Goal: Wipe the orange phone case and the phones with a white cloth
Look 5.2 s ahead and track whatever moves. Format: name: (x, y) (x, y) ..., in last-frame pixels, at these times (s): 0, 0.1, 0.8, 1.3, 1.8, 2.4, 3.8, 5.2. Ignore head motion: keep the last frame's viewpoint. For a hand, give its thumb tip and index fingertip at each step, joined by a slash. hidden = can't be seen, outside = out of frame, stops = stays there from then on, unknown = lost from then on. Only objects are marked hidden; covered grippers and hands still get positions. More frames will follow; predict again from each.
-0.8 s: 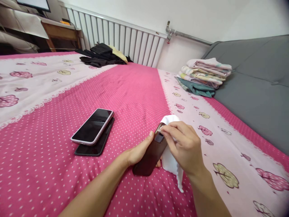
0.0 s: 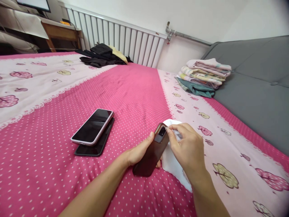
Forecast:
phone in orange-brown case: (151, 152) (151, 152) (148, 149) (150, 152) (151, 151) (148, 148) (150, 150) (149, 145)
white cloth: (172, 159) (172, 159) (167, 164) (167, 142) (171, 160) (168, 164) (173, 160) (172, 160)
left hand: (151, 130)/(163, 161) (151, 130)/(163, 161) (146, 127)/(165, 149) (150, 130)/(166, 154) (150, 130)/(165, 160) (145, 126)/(165, 149) (148, 128)/(167, 158) (143, 124)/(167, 146)
right hand: (169, 129)/(168, 129) (169, 129)/(168, 129) (158, 136)/(154, 136) (159, 131)/(157, 130) (169, 127)/(165, 127) (159, 135)/(156, 136) (171, 126)/(169, 125) (165, 133)/(161, 133)

